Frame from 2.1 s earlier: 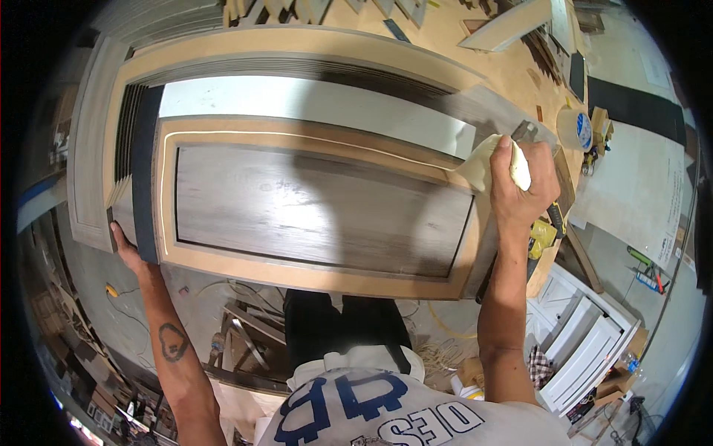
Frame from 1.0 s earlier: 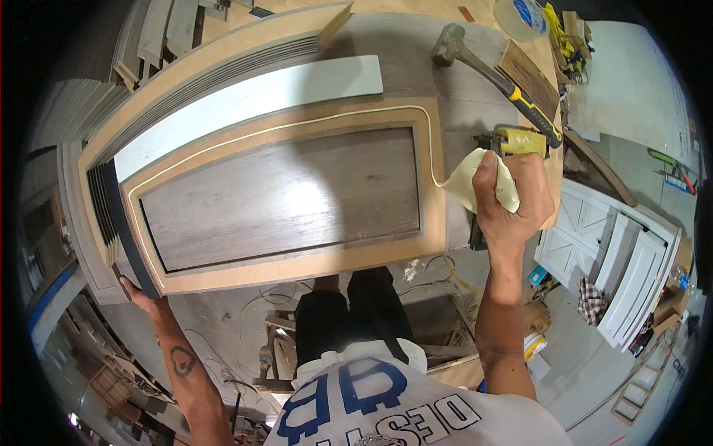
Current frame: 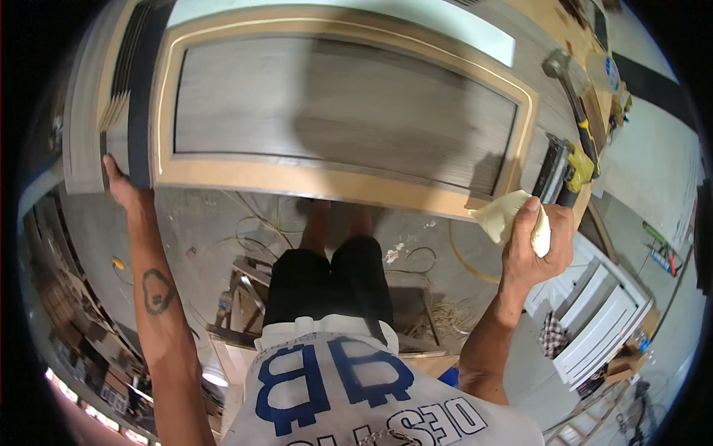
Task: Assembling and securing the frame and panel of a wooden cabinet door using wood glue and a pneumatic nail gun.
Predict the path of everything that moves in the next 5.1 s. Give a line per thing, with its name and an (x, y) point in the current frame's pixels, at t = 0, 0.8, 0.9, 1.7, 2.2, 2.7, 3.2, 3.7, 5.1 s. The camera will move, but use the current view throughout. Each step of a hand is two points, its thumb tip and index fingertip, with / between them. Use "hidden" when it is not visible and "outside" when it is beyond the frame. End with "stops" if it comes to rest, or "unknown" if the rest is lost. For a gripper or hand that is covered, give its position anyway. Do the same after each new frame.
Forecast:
pale yellow glue bag: (510, 220) (300, 174) (277, 172) (141, 167) (144, 150) (664, 299) hidden (618, 37) (557, 29)
left hand: (109, 157)/(120, 146) (112, 150)/(118, 162) (114, 150)/(118, 161) (113, 146)/(124, 166) (125, 144)/(122, 171) (141, 148)/(143, 163) (179, 222)/(192, 218) (244, 274)/(259, 278) unknown
right hand: (528, 198)/(533, 209) (319, 125)/(336, 139) (295, 120)/(311, 134) (145, 126)/(149, 122) (145, 110)/(153, 105) (663, 291)/(658, 197) unknown

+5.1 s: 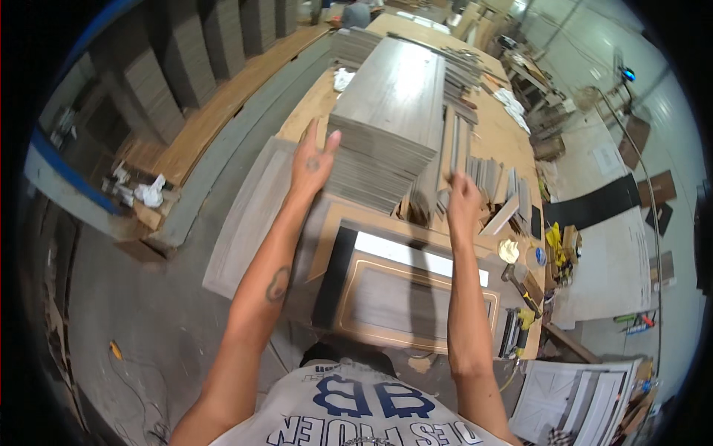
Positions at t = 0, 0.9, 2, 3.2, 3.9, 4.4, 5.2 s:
grey wood-grain door panel: (394, 94) (360, 188) (435, 317) (427, 313) (422, 313) (435, 315) (417, 316)
left hand: (335, 137)/(316, 124) (256, 260)/(263, 245) (354, 346)/(358, 343) (338, 325)/(340, 330) (330, 340)/(333, 339) (332, 347)/(321, 349) (334, 342)/(307, 343)
right hand: (461, 176)/(454, 186) (421, 273)/(407, 265) (503, 354)/(495, 344) (484, 347)/(479, 339) (480, 345)/(466, 350) (503, 349)/(497, 350) (509, 329)/(516, 323)

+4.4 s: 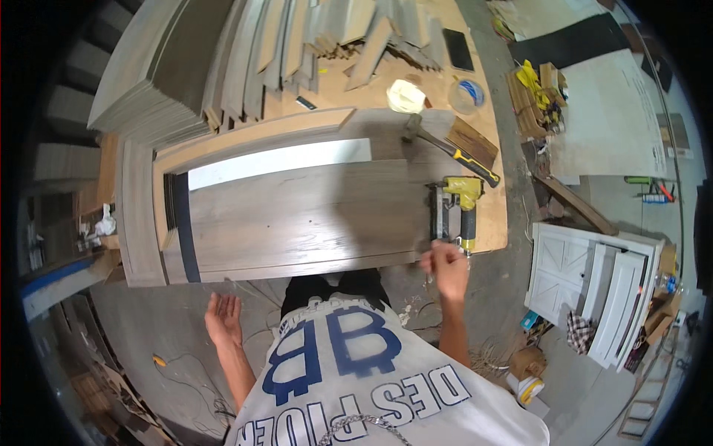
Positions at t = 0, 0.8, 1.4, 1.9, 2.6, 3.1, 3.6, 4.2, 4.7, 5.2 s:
grey wood-grain door panel: (312, 221) (293, 227) (290, 213) (293, 212) (301, 210) (290, 233) (290, 228) (303, 215) (322, 219) (319, 214)
left hand: (214, 294)/(221, 294) (223, 285)/(213, 291) (231, 285)/(209, 289) (215, 272)/(196, 265) (225, 254)/(210, 252) (235, 279)/(243, 279) (235, 280)/(247, 279) (350, 277)/(345, 271) (404, 265)/(406, 264) (414, 262)/(414, 253)
right hand: (433, 246)/(430, 246) (446, 210)/(459, 199) (435, 210)/(445, 201) (441, 206)/(455, 197) (431, 212)/(448, 205) (218, 190)/(219, 173) (217, 185)/(222, 175) (369, 173)/(362, 156) (408, 162)/(402, 151) (411, 159)/(407, 149)

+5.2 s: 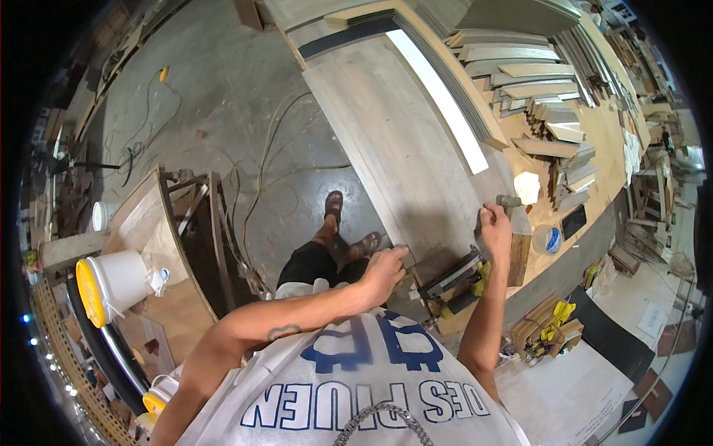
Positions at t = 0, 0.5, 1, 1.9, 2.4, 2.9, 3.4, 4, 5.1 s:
grey wood-grain door panel: (399, 154) (404, 142) (397, 147) (309, 40) stops
yellow pneumatic nail gun: (459, 283) (459, 283) (459, 283) (479, 289) (469, 270) (469, 266) (438, 164) (359, 44) (320, 56)
left hand: (406, 250)/(406, 251) (355, 109)/(344, 88) (353, 68)/(344, 55) (336, 65)/(334, 49) (339, 66)/(338, 51) (338, 64)/(335, 49) (348, 78)/(346, 60) (352, 77)/(350, 56) (338, 122)/(336, 128)
right hand: (485, 211)/(488, 206) (442, 244)/(463, 244) (446, 242)/(457, 260) (467, 291)/(467, 294) (457, 275)/(453, 279) (456, 276)/(454, 277) (439, 187)/(445, 180) (362, 51)/(366, 59) (326, 69)/(331, 73)

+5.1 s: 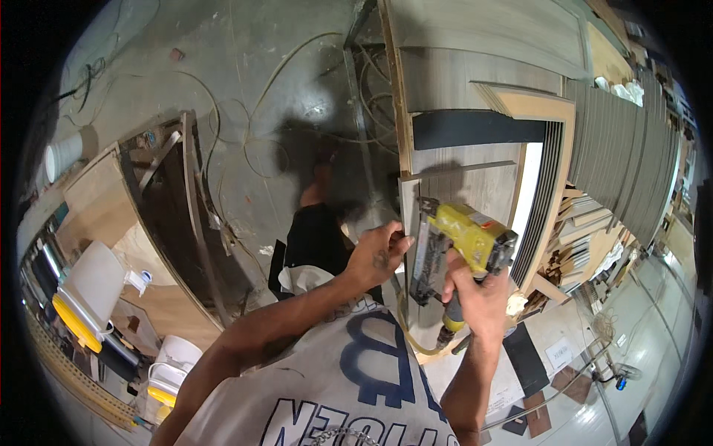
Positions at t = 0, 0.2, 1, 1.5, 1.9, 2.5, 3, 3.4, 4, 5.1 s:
yellow pneumatic nail gun: (459, 240) (450, 233) (455, 229) (454, 233) (449, 231) (456, 227) (503, 248) (533, 215) (532, 210) (527, 272)
left hand: (409, 241)/(401, 234) (409, 241)/(404, 234) (409, 250)/(397, 202) (409, 252)/(398, 205) (409, 252)/(401, 216) (409, 255)/(400, 217) (405, 248)/(400, 203) (484, 189)/(500, 156) (484, 189)/(501, 152) (487, 195)/(515, 173)
right hand: (452, 256)/(449, 246) (438, 244)/(438, 242) (444, 247)/(444, 239) (441, 249)/(442, 241) (437, 248)/(439, 242) (442, 240)/(442, 235) (494, 260)/(495, 255) (533, 218)/(530, 214) (529, 216)/(528, 209) (523, 279)/(519, 276)

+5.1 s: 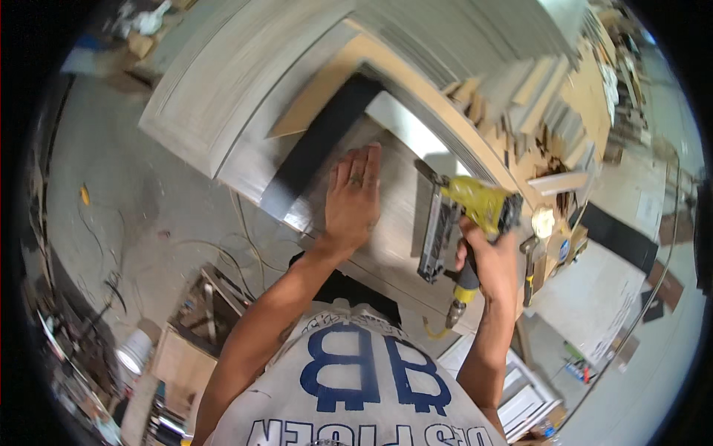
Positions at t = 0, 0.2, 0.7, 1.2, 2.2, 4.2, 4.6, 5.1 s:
yellow pneumatic nail gun: (468, 214) (491, 279) (469, 264) (470, 249) (472, 245) (491, 272) (492, 272) (516, 321)
left hand: (379, 181)/(375, 143) (411, 193)/(432, 169) (430, 206)/(449, 187) (435, 210)/(452, 188) (436, 210)/(448, 191) (461, 236)/(476, 220) (462, 235)/(476, 222) (485, 272)/(505, 256)
right hand: (467, 225)/(463, 224) (482, 289)/(478, 291) (461, 270)/(456, 273) (457, 252)/(454, 260) (460, 247)/(457, 251) (483, 273)/(477, 278) (484, 272)/(478, 280) (515, 321)/(512, 323)

